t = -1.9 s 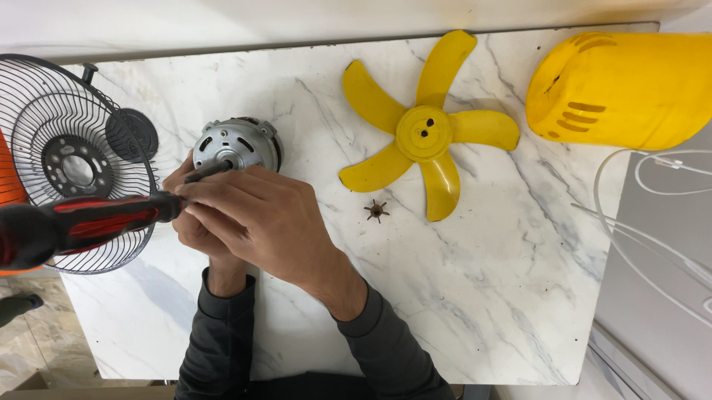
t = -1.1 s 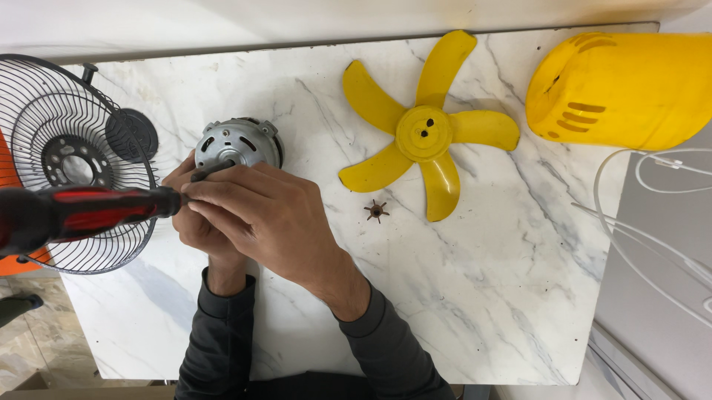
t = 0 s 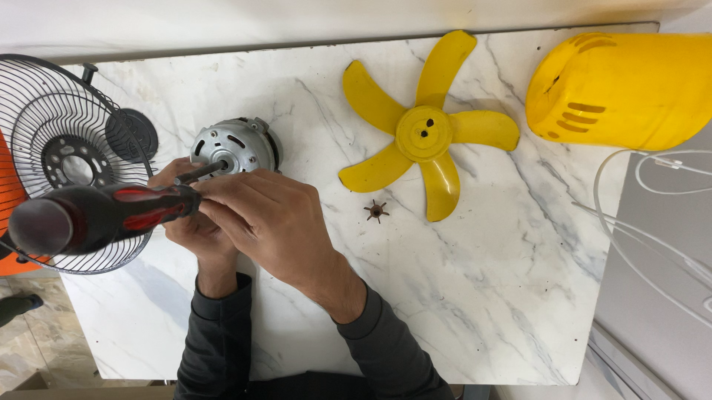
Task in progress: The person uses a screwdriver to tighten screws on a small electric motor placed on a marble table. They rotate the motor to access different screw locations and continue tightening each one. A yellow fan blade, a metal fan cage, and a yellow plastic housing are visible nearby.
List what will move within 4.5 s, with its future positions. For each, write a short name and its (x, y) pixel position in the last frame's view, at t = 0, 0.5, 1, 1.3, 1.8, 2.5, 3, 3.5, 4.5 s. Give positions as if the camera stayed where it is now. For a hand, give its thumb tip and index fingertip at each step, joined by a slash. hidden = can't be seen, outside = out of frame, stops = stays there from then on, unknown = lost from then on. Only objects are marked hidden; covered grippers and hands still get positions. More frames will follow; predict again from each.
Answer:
red and black screwdriver: (142, 209) (156, 183) (183, 115) (187, 118) (190, 179) (236, 136) (254, 105) stops
left hand: (213, 190)/(202, 178) (232, 193)/(219, 183) (240, 189)/(230, 187) (226, 188)/(217, 188) (238, 189)/(226, 187) (247, 183)/(226, 187) (257, 189)/(236, 190) (251, 185)/(230, 191) (245, 179)/(230, 181)
right hand: (200, 207)/(202, 188) (222, 194)/(225, 175) (244, 157)/(252, 142) (249, 158)/(255, 146) (260, 197)/(262, 177) (258, 199)/(247, 150) (241, 183)/(262, 120) stops

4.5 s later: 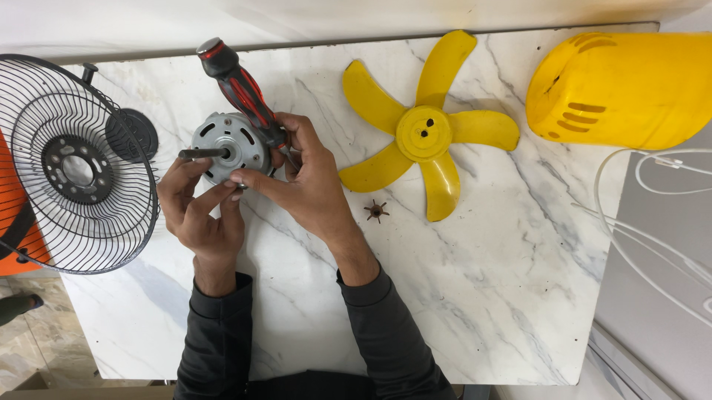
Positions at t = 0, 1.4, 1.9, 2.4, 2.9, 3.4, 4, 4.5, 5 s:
left hand: (244, 179)/(229, 182) (223, 180)/(210, 172) (227, 181)/(214, 182) (226, 178)/(216, 180) (225, 180)/(215, 180) (223, 181)/(218, 180) (219, 186)/(212, 182) (227, 184)/(210, 180) (236, 179)/(193, 151)

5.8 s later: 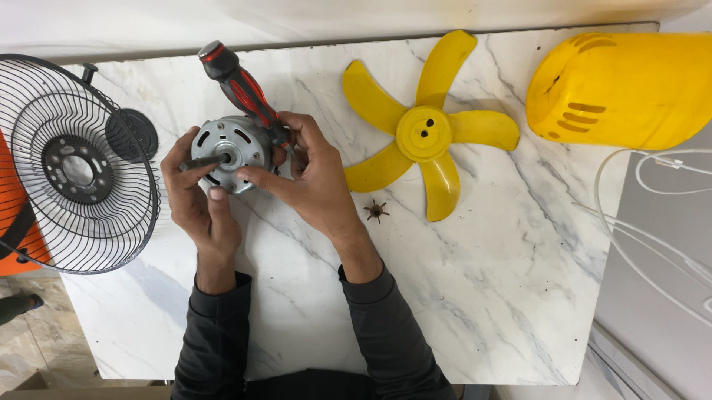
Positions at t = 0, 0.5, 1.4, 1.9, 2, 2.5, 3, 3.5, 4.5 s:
red and black screwdriver: (256, 106) (260, 104) (254, 106) (262, 105) (265, 102) (254, 113) (250, 124) (216, 158) (197, 198)
left hand: (224, 184)/(215, 165) (234, 183)/(218, 166) (235, 188)/(216, 169) (221, 180)/(215, 167) (227, 186)/(216, 168) (223, 184)/(219, 162) (210, 182)/(216, 162) (242, 184)/(205, 150) (243, 182)/(200, 154)
right hand: (242, 178)/(268, 123) (243, 174)/(270, 119) (249, 159)/(267, 122) (264, 149)/(273, 120) (264, 145)/(275, 116) (260, 153)/(286, 129) (259, 166)/(274, 137) (237, 188)/(246, 150) (213, 224)/(214, 182)

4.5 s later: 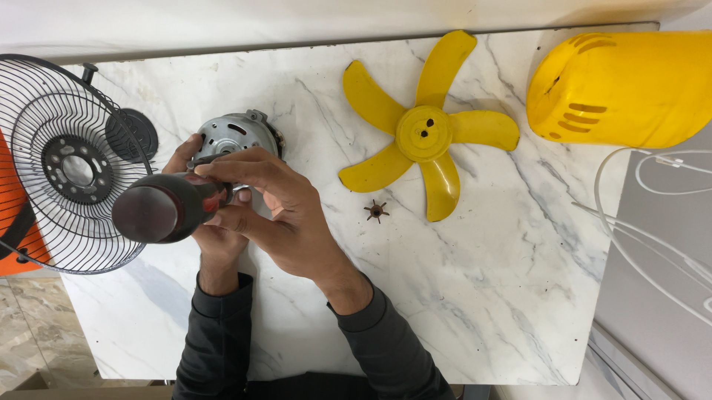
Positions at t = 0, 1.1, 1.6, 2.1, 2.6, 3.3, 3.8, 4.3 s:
red and black screwdriver: (198, 198) (202, 200) (153, 213) (173, 178) (154, 200) (113, 223) (160, 220) (144, 198)
left hand: (243, 181)/(201, 153) (247, 187)/(211, 157) (252, 182)/(234, 175) (250, 185)/(239, 173) (254, 184)/(239, 174) (240, 181)/(216, 162) (250, 180)/(215, 164) (245, 183)/(239, 173)
right hand: (214, 224)/(215, 182) (218, 207)/(200, 160) (216, 208)/(212, 187) (224, 198)/(221, 174) (218, 207)/(217, 188) (204, 211)/(199, 200) (213, 212)/(216, 193) (211, 205)/(206, 185)

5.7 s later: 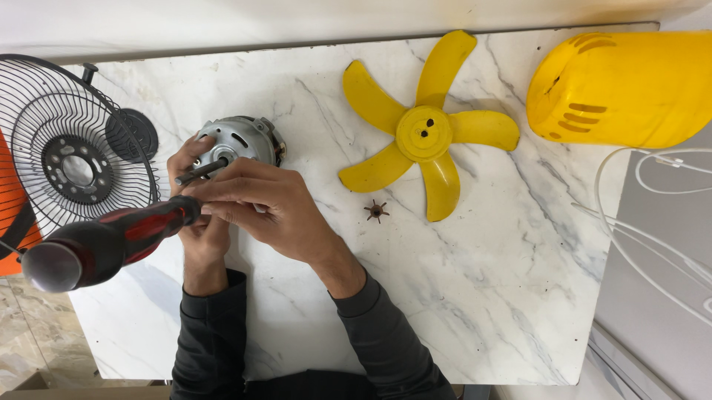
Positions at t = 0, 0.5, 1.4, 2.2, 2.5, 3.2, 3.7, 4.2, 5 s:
red and black screwdriver: (148, 227) (128, 229) (136, 227) (172, 232) (152, 231) (142, 182) (164, 211) (208, 162) (243, 79)
left hand: (228, 188)/(223, 163) (232, 187)/(226, 165) (224, 199)/(224, 170) (231, 194)/(238, 188) (240, 182)/(233, 180) (234, 185)/(233, 174) (243, 190)/(226, 169) (235, 187)/(229, 182) (226, 188)/(231, 189)
right hand: (210, 214)/(195, 193) (210, 216)/(193, 195) (210, 214)/(193, 195) (216, 216)/(210, 194) (208, 219)/(202, 200) (218, 200)/(214, 184) (214, 209)/(208, 192) (250, 178)/(248, 156) (279, 146)/(293, 93)

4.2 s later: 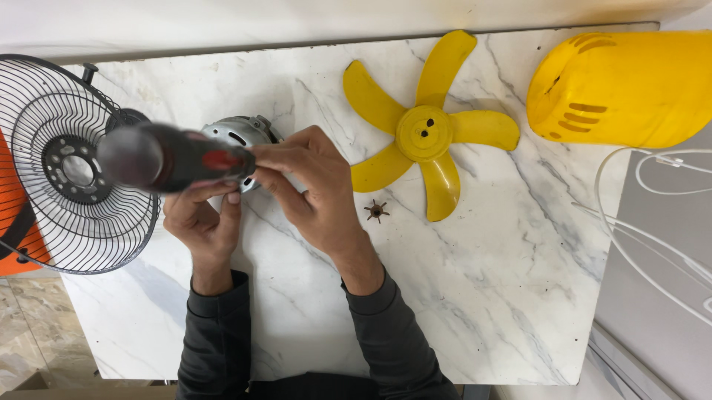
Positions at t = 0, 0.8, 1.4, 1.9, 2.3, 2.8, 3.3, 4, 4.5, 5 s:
red and black screwdriver: (209, 160) (244, 78) (247, 97) (259, 117) (281, 113) (276, 117) (274, 116) (279, 116) (285, 122) (303, 118)
right hand: (251, 177)/(249, 154) (280, 145)/(294, 91) (272, 151)/(281, 120) (256, 154)/(269, 136) (262, 144)/(270, 137) (256, 152)/(266, 135) (261, 152)/(263, 138) (275, 152)/(289, 117) (281, 159)/(286, 133) (288, 162)/(284, 129)

